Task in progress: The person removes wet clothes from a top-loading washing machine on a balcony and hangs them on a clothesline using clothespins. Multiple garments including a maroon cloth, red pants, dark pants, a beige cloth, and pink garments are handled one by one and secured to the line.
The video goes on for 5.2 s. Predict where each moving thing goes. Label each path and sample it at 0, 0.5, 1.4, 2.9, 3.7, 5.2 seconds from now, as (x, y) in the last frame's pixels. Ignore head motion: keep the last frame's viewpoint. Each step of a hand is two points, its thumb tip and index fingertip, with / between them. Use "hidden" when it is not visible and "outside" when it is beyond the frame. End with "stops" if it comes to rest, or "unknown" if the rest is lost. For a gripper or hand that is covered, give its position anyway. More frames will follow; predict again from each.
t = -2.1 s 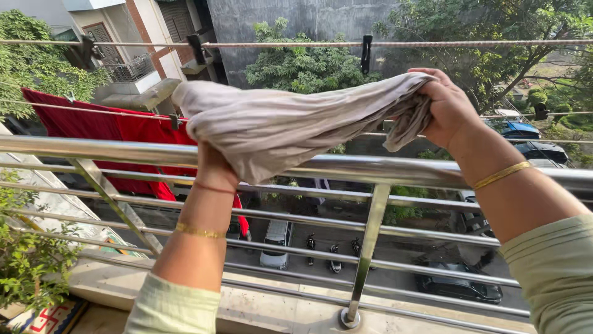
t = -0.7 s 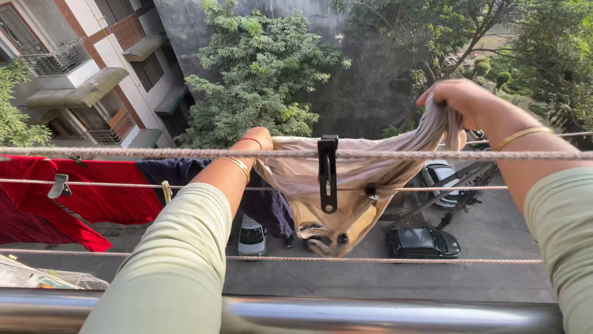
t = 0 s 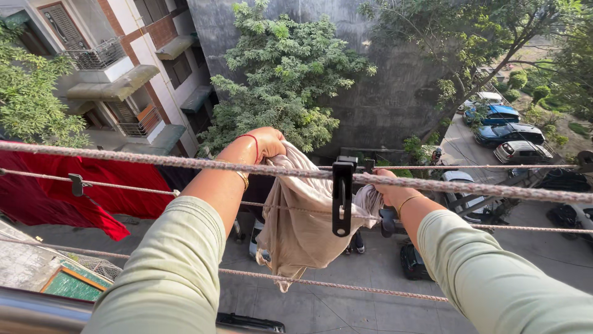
beige cloth: (306, 209) (354, 158) (355, 187) (358, 188) (356, 195) (344, 171)
black clothespin: hidden (434, 80) (446, 84) (473, 125) (387, 151) (360, 150)
left hand: (284, 155)/(288, 151) (246, 121)/(251, 128) (292, 162)/(281, 164) (255, 142)/(258, 145) (275, 172)/(279, 172) (439, 214)/(399, 201)
right hand: (364, 177)/(368, 179) (435, 84)/(429, 94) (435, 94)/(438, 99) (476, 121)/(472, 132) (394, 161)/(386, 146) (468, 175)/(456, 148)

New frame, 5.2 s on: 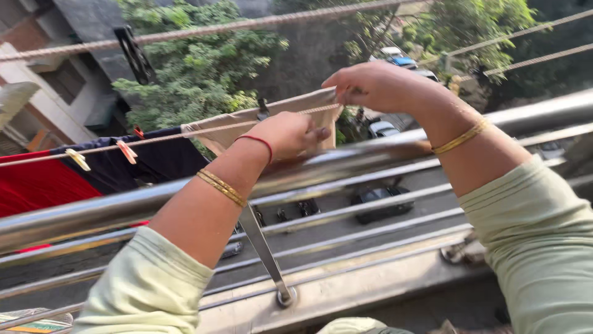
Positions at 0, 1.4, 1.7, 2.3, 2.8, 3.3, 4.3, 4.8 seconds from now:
left hand: (327, 137)/(304, 140) outside outside outside outside outside outside outside
right hand: (339, 105)/(329, 89) outside outside outside outside outside outside outside

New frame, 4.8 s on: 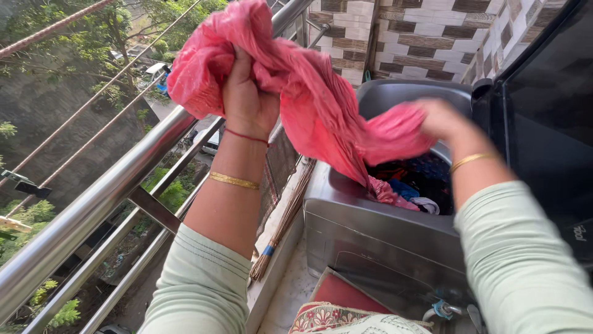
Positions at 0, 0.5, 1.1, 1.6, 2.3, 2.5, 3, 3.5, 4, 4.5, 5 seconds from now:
coral-red pants: (301, 97) (306, 85) (343, 103) (320, 100) (169, 196) (144, 243) outside outside outside outside outside
left hand: (240, 44)/(264, 34) (201, 48)/(219, 31) (247, 77)/(258, 68) (222, 74)/(236, 67) (5, 245)/(12, 225) outside outside outside outside outside outside
right hand: (416, 126)/(405, 115) (459, 82)/(456, 85) (464, 68)/(458, 67) (416, 74)/(412, 73) (325, 133)/(327, 115) (282, 154)/(277, 139) (73, 113)/(61, 114) outside (55, 130)/(68, 113) (65, 135)/(94, 130) (72, 149)/(76, 146)

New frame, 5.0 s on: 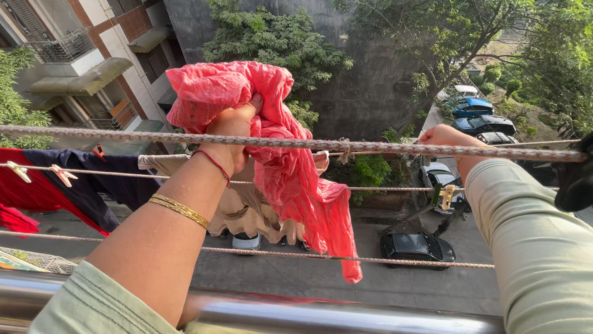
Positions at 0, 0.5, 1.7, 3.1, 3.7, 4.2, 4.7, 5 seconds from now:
coral-red pants: (278, 153) (279, 155) (277, 154) (454, 134) (401, 109) (348, 127) (373, 116) (438, 130)
black clothespin: hidden hidden (365, 121) outside outside outside outside outside
left hand: (258, 94)/(263, 100) (264, 93)/(266, 105) (273, 111)/(273, 107) (389, 100)/(386, 80) (328, 13)/outside (354, 8)/outside (334, 25)/outside (330, 74)/(315, 50)
right hand: (421, 144)/(422, 143) (417, 134)/(415, 144) (377, 118)/(384, 115) outside (507, 82)/(508, 85) (426, 170)/(422, 147) (499, 110)/(505, 108) outside

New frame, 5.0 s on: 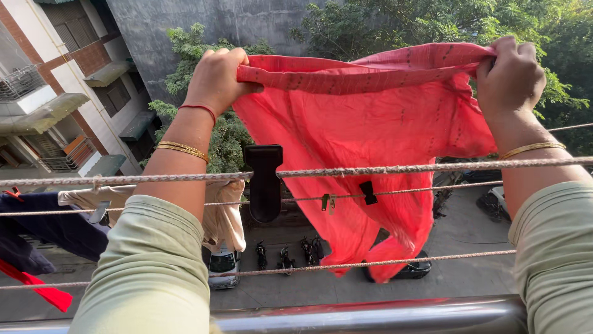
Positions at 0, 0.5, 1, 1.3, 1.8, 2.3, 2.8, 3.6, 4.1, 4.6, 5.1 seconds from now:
coral-red pants: (357, 135) (356, 157) (324, 186) (320, 194) (343, 165) (351, 164) (353, 158) (320, 183) (319, 207) (346, 177) (330, 201)
black clothespin: (423, 130) (458, 97) (377, 103) (354, 148) (400, 132) (444, 117) (485, 103) (415, 118) (404, 176) (446, 108) (398, 134)
left hand: (261, 92)/(245, 73) (270, 88)/(260, 89) (347, 124)/(342, 117) (341, 114)/(341, 114) (242, 112)/(235, 103) (256, 121)/(256, 112) (248, 112)/(257, 112) (262, 134)/(241, 118) (244, 193)/(231, 185) (230, 162)/(224, 156) (279, 183)/(273, 169)
right hand: (486, 61)/(492, 58) (447, 78)/(446, 76) (358, 92)/(362, 84) (331, 134)/(339, 130) (466, 89)/(466, 92) (474, 71)/(476, 72) (486, 83)/(481, 83) (406, 112)/(416, 102) (394, 171)/(399, 174) (441, 92)/(442, 94) (396, 127)/(399, 133)

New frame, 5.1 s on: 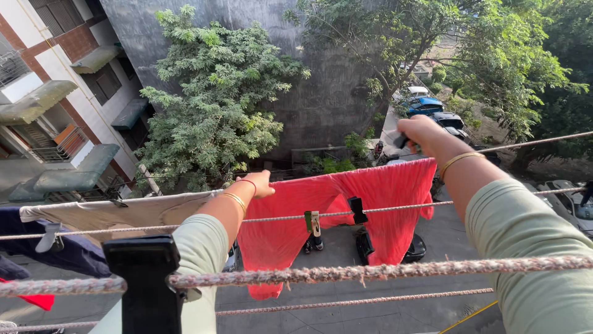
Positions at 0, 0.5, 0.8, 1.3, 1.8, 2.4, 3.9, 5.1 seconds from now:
coral-red pants: (329, 202) (329, 208) (339, 212) (339, 212) (339, 212) (339, 212) (339, 212) hidden
black clothespin: (401, 140) (343, 172) (346, 178) (352, 173) hidden hidden hidden hidden
green clothespin: (308, 221) (308, 221) (308, 221) outside outside hidden hidden hidden
left hand: (271, 192)/(265, 176) (267, 198)/(263, 194) (267, 204)/(263, 197) (452, 208)/(472, 199) outside outside outside outside
right hand: (399, 130)/(403, 137) (343, 178)/(342, 166) (352, 189)/(346, 167) (537, 210)/(534, 200) outside outside outside unknown

